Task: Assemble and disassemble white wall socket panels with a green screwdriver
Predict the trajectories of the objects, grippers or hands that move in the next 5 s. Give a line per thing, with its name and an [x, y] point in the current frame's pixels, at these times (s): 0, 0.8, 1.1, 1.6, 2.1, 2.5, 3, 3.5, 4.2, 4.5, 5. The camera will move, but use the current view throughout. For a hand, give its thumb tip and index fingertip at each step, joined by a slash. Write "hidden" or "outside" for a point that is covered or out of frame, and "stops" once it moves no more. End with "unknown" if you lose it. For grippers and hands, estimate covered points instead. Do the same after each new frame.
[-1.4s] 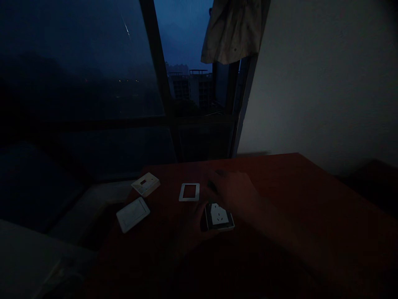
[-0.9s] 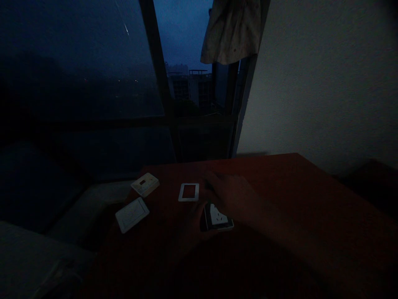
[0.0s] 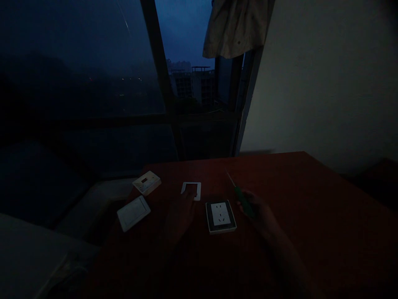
green-handled screwdriver: [241, 197] [240, 197] [244, 199] [251, 197] [249, 198] [249, 199] [236, 200] [234, 201] stops
white socket cover frame: [191, 191] [208, 190] [225, 199] [233, 205] [230, 208] [227, 204] [223, 211] [223, 212] hidden hidden hidden
left hand: [194, 203]/[199, 195] [211, 203]/[215, 205] [227, 216]/[227, 219] [221, 214]/[226, 209] [212, 208]/[215, 207] [210, 208]/[210, 207] [212, 216]/[210, 223] [211, 218]/[210, 223] [212, 218]/[209, 225] [215, 219]/[212, 210] [225, 232]/[218, 200]
right hand: [247, 197]/[243, 192] [236, 204]/[237, 209] [239, 204]/[240, 215] [241, 202]/[242, 208] [241, 203]/[241, 209] [241, 203]/[242, 212] [232, 206]/[233, 210] [231, 207]/[231, 209] stops

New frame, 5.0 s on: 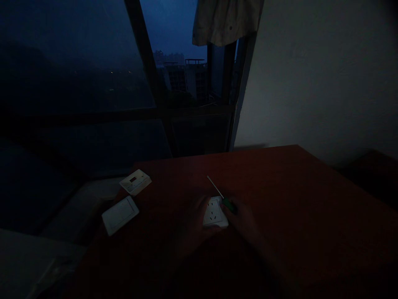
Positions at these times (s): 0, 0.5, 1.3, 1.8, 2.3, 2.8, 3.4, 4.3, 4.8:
green-handled screwdriver: [225, 199] [226, 199] [268, 187] [281, 178] [282, 178] [229, 198] [229, 200] [228, 201] [224, 204]
white wall socket: [215, 213] [215, 213] [252, 189] [264, 182] stops
white mounting back box: [136, 182] [136, 182] [136, 182] [136, 182] [136, 182] [136, 182] [159, 174] [213, 211] [213, 217]
left hand: [218, 229]/[211, 197] [218, 231]/[212, 198] [260, 202]/[248, 179] [270, 197]/[256, 172] [257, 196]/[246, 172] [167, 186]/[160, 175] [165, 183]/[158, 167] [215, 230]/[205, 194] [211, 234]/[201, 201]
right hand: [224, 205]/[223, 206] [226, 204]/[224, 203] [265, 191]/[263, 189] [276, 182]/[275, 185] [274, 183]/[275, 179] [228, 207]/[225, 203] [228, 208]/[226, 204] [227, 210]/[226, 208] [226, 215]/[223, 211]

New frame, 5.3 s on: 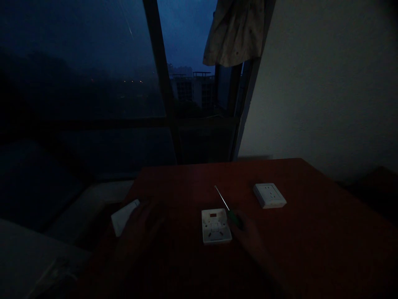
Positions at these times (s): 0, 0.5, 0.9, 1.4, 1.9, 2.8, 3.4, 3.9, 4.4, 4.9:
green-handled screwdriver: [230, 212] [229, 213] [228, 212] [229, 247] [229, 266] stops
switch panel with dark base: [126, 217] [133, 214] [159, 218] [193, 224] [193, 226] stops
left hand: [159, 217]/[156, 203] [138, 219]/[136, 199] unknown
right hand: [229, 219]/[227, 217] [228, 222]/[227, 218] [229, 219]/[227, 215] [237, 261]/[229, 246] [238, 287]/[230, 265] [237, 285]/[230, 267] [233, 287]/[226, 271] [236, 286]/[229, 265] [233, 284]/[225, 267] [234, 283]/[227, 268]

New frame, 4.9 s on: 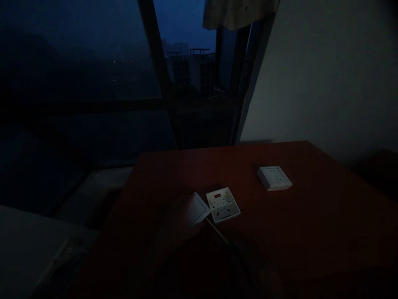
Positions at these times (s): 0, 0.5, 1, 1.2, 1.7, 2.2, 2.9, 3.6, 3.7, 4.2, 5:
green-handled screwdriver: [229, 244] [231, 245] [230, 245] [229, 247] [229, 243] [229, 246] [229, 245] [230, 246] [231, 245] [246, 200] [239, 211]
switch panel with dark base: [198, 209] [197, 208] [197, 207] [197, 208] [196, 207] [197, 208] [199, 211] [196, 212] [196, 212] [198, 213] [193, 220]
white switch cover frame: hidden hidden hidden hidden hidden hidden [200, 209] [192, 180] [191, 181] stops
left hand: [198, 222]/[195, 195] [198, 220]/[195, 195] [197, 220]/[195, 195] [195, 220]/[195, 194] [195, 219]/[195, 193] [197, 221]/[194, 193] [201, 224]/[198, 195] [194, 188]/[194, 170] [193, 186]/[193, 170] [199, 227]/[198, 195] [194, 236]/[199, 204]
right hand: [237, 258]/[230, 245] [237, 262]/[231, 246] [238, 259]/[232, 245] [236, 258]/[228, 250] [237, 257]/[230, 244] [237, 261]/[228, 248] [236, 258]/[228, 246] [236, 258]/[231, 248] [238, 256]/[233, 247] [245, 206]/[244, 201] [243, 219]/[237, 210]

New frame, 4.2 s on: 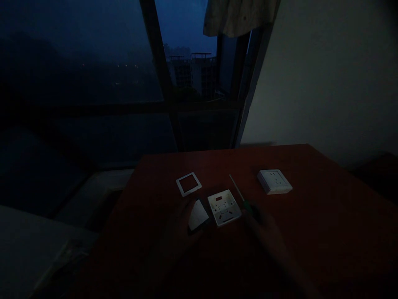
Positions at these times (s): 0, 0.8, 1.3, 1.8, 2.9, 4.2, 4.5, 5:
green-handled screwdriver: [246, 203] [239, 214] [234, 232] [231, 226] [235, 250] [224, 231] [225, 230] [222, 225]
switch panel with dark base: [198, 216] [192, 223] [194, 225] stops
left hand: [198, 231]/[198, 198] [193, 239]/[198, 207] [201, 236]/[203, 208] [203, 242]/[204, 212] [188, 194]/[194, 176] [194, 228]/[195, 217] [196, 238]/[197, 213] [195, 240]/[196, 213]
right hand: [244, 210]/[244, 205] [243, 222]/[236, 213] [245, 240]/[230, 237] [242, 229]/[236, 230] [245, 258]/[236, 251] [240, 244]/[226, 237] [233, 233]/[227, 240] [229, 226]/[229, 234]

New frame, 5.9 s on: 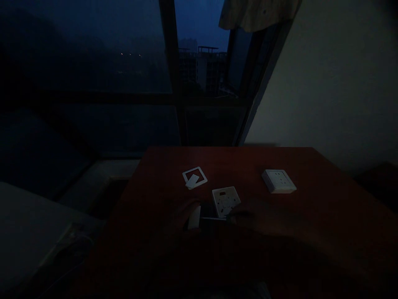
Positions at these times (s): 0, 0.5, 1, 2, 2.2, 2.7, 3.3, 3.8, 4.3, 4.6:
green-handled screwdriver: [228, 219] [239, 230] [243, 230] [243, 192] [242, 192] [240, 192] stops
white mounting back box: [226, 201] [226, 201] [226, 201] [226, 201] [226, 201] [226, 201] [226, 201] [233, 199] [233, 206] [230, 202]
switch panel with dark base: [200, 218] [198, 220] [198, 220] [200, 220] [201, 221] [198, 219] [219, 198] [228, 200] [226, 199] [224, 201]
white switch rocker: [195, 218] [192, 202] [196, 176] stops
left hand: [198, 230]/[201, 204] [197, 208]/[195, 191] [202, 182]/[192, 171] [198, 219]/[197, 208] [197, 220]/[196, 209] [196, 235]/[197, 204] [221, 215]/[217, 184] [231, 216]/[225, 188] [229, 212]/[224, 188] [225, 215]/[223, 187]
right hand: [234, 219]/[233, 228] [245, 233]/[233, 228] [251, 236]/[243, 229] [246, 196]/[240, 193] [245, 196]/[239, 193] [245, 196]/[239, 194] [245, 196]/[238, 193] [245, 196]/[238, 193] [240, 201]/[235, 196] [242, 199]/[236, 195]

